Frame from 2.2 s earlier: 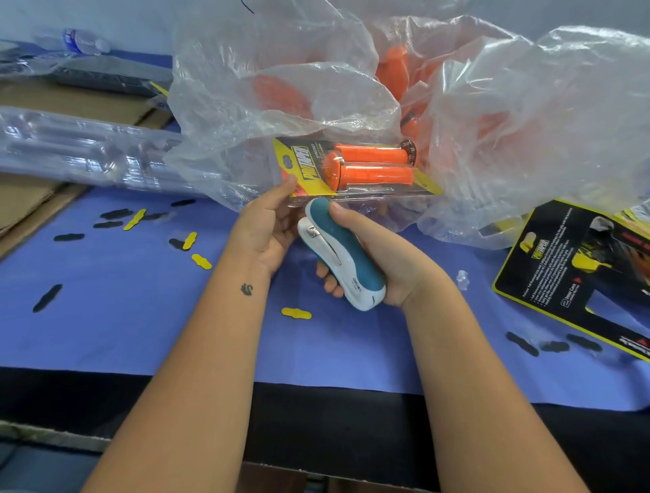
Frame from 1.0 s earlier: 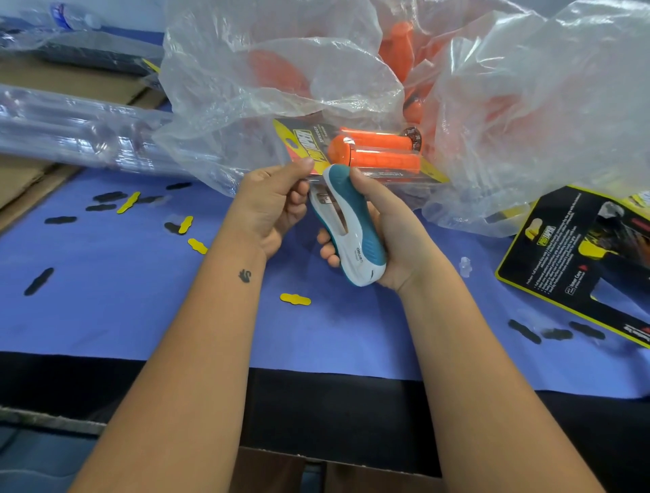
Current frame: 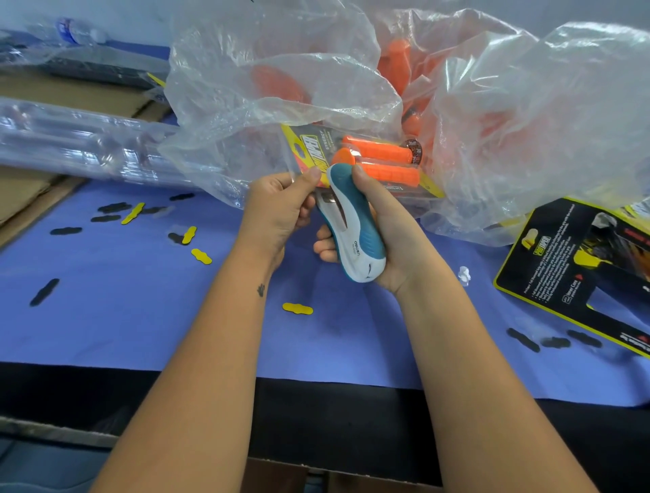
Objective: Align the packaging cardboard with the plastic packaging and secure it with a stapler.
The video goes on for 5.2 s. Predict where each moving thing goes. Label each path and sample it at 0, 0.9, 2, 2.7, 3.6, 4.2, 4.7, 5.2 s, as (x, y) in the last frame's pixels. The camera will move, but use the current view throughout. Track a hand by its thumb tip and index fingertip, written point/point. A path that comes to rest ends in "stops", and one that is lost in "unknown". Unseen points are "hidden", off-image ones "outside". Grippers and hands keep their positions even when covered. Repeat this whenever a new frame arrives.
teal and white stapler: (353, 222) (331, 222) (334, 235) (342, 236) (369, 254) (372, 246) stops
blister pack of orange grips: (364, 163) (351, 169) (356, 170) (360, 169) (352, 138) (340, 136) (350, 235) (346, 223)
left hand: (316, 167)/(312, 194) (292, 171)/(295, 194) (329, 169)/(317, 200) (297, 182)/(305, 193) (308, 182)/(308, 171) (256, 167)/(262, 160) (295, 179)/(325, 185) (282, 161)/(287, 170)
right hand: (348, 167)/(312, 210) (331, 170)/(300, 204) (318, 184)/(307, 214) (320, 193)/(309, 228) (365, 194)/(356, 228) (455, 149)/(403, 150) (403, 158)/(358, 166) (379, 180)/(376, 185)

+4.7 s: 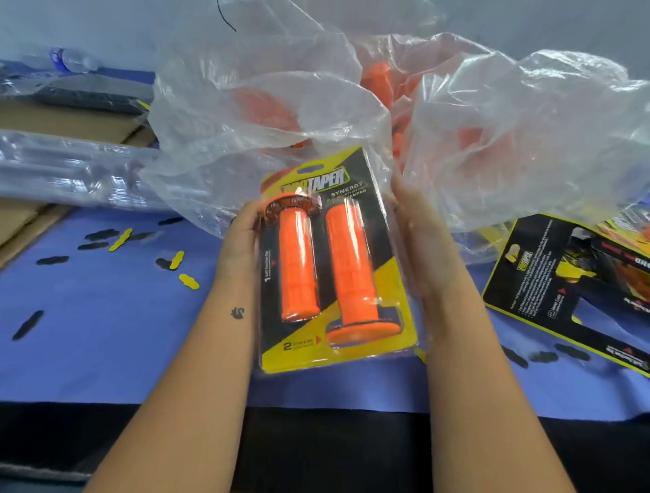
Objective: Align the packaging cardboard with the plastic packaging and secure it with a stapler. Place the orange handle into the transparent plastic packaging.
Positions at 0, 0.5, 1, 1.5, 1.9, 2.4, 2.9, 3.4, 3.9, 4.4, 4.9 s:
blister pack of orange grips: (330, 260) (328, 247) (297, 220) (425, 206) outside outside outside hidden hidden hidden hidden
stack of clear plastic clamshells: (73, 171) (73, 171) (73, 171) (73, 171) (73, 171) (73, 171) (73, 171) (73, 171) (95, 175) (111, 190) (103, 198)
left hand: (280, 202)/(309, 207) (267, 184)/(274, 191) (227, 186)/(258, 187) (326, 153)/(332, 152) outside (564, 302)/(613, 299) (338, 213)/(363, 204) (159, 221)/(176, 198) (202, 197)/(201, 186) (246, 196)/(218, 217) (222, 180)/(222, 207)
right hand: (384, 180)/(340, 188) (362, 200)/(359, 206) (376, 201)/(361, 223) (480, 231)/(465, 253) outside outside (362, 214)/(354, 195) (267, 212)/(296, 168) (295, 211)/(295, 184) (239, 241)/(264, 168) (211, 274)/(233, 240)

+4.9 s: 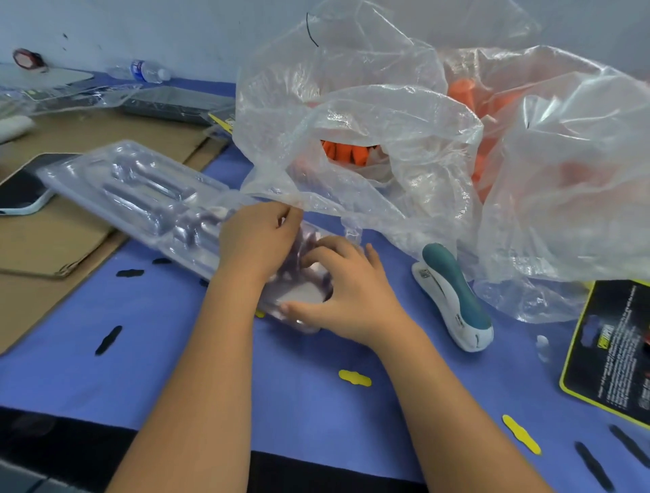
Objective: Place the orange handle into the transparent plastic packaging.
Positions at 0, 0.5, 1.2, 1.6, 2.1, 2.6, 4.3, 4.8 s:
stack of clear plastic clamshells: (188, 226) (198, 212) (194, 221) (211, 222) (206, 212) (223, 182) (212, 168) (212, 168)
clear plastic clamshell: hidden hidden hidden (263, 150) (266, 148) (271, 160) (261, 268) (261, 270)
left hand: (292, 203)/(288, 229) (294, 235)/(310, 215) (292, 192)/(295, 189) (393, 259)/(383, 244) (281, 250)/(323, 229) (260, 233)/(231, 198) (380, 225)/(370, 212) (377, 229)/(374, 203)
right hand: (280, 305)/(300, 267) (338, 245)/(363, 199) (364, 232)/(357, 217) (432, 206)/(434, 218) (452, 204)/(454, 214) (446, 208)/(440, 218) (351, 152)/(340, 153) unknown

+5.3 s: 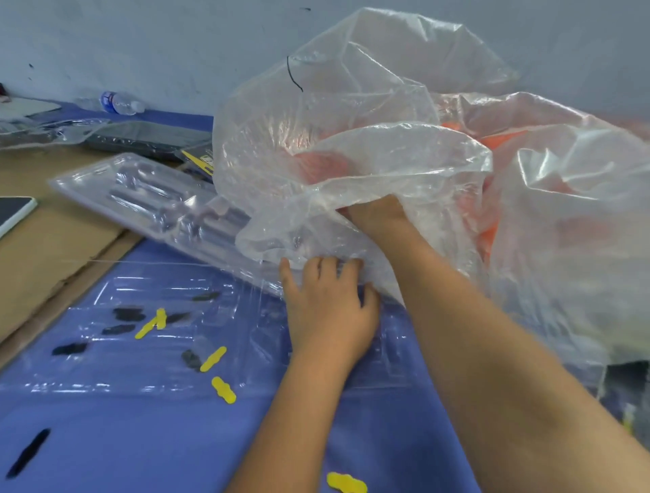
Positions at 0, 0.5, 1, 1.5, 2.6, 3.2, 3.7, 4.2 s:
clear plastic clamshell: (234, 330) (237, 333) (253, 347) (248, 342) (235, 340) (230, 324) (228, 331) (230, 325)
orange handle grip: (323, 168) (472, 303) (441, 303) (466, 321) (363, 391) (358, 364) (361, 346) (337, 353)
left hand: (367, 276)/(359, 254) (366, 292)/(355, 250) (378, 295)/(378, 255) (344, 327)/(358, 311) (345, 305)/(367, 304) (366, 324)/(361, 291) (352, 298)/(353, 286) (350, 304)/(357, 290)
right hand: (341, 205)/(346, 205) (460, 279)/(518, 245) (451, 300)/(460, 270) (503, 280)/(512, 304) (410, 317)/(427, 317) (415, 306)/(420, 323) (389, 321)/(397, 337) (379, 327)/(394, 348)

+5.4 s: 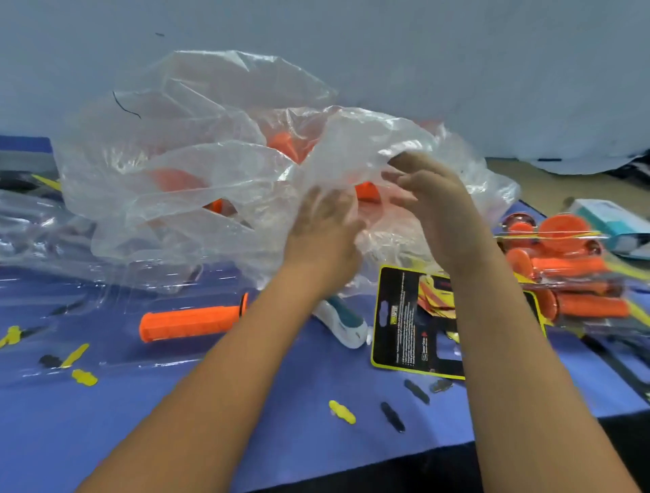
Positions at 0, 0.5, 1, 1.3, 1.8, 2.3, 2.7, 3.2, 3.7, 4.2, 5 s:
orange handle grip: hidden hidden (342, 217) (367, 216) (342, 250) (185, 242) (192, 271) (161, 263) (180, 282) (176, 291) (194, 291)
left hand: (356, 237)/(368, 214) (344, 217)/(355, 176) (324, 225)/(338, 191) (339, 223)/(358, 188) (344, 254)/(352, 241) (215, 247)/(200, 221) (216, 281)/(182, 220) (159, 251)/(120, 257) (147, 263)/(135, 264) (138, 266)/(143, 261) (228, 282)/(229, 258)
right hand: (399, 184)/(379, 166) (361, 211)/(345, 215) (341, 208)/(341, 211) (358, 216)/(357, 222) (320, 261)/(348, 234) (220, 250)/(212, 224) (232, 267)/(228, 257) (216, 282)/(229, 240) (241, 280)/(239, 248) (228, 287)/(228, 271) (309, 254)/(296, 249)

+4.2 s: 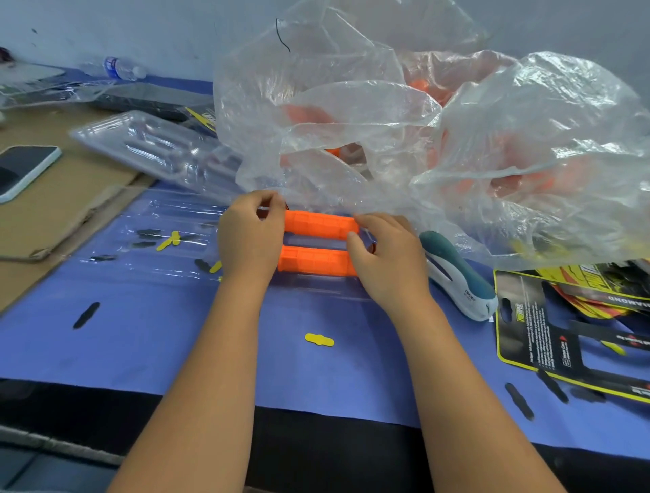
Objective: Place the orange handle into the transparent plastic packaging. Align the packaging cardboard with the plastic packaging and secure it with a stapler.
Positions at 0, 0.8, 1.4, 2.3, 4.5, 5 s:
orange handle grip: (313, 224) (332, 226) (358, 239) stops
black and yellow cardboard insert: (577, 333) (577, 333) (634, 340) (509, 267) hidden (409, 227)
clear plastic bag of orange grips: (528, 163) (532, 157) (547, 156) stops
left hand: (278, 195)/(279, 192) (357, 225)/(357, 203) (471, 281)/(483, 269) (484, 223)/(478, 255) (319, 195)/(369, 226) (352, 260)/(368, 233)
right hand: (353, 230)/(352, 216) (444, 211)/(428, 205) (554, 279)/(567, 272) (532, 231)/(541, 209) unknown

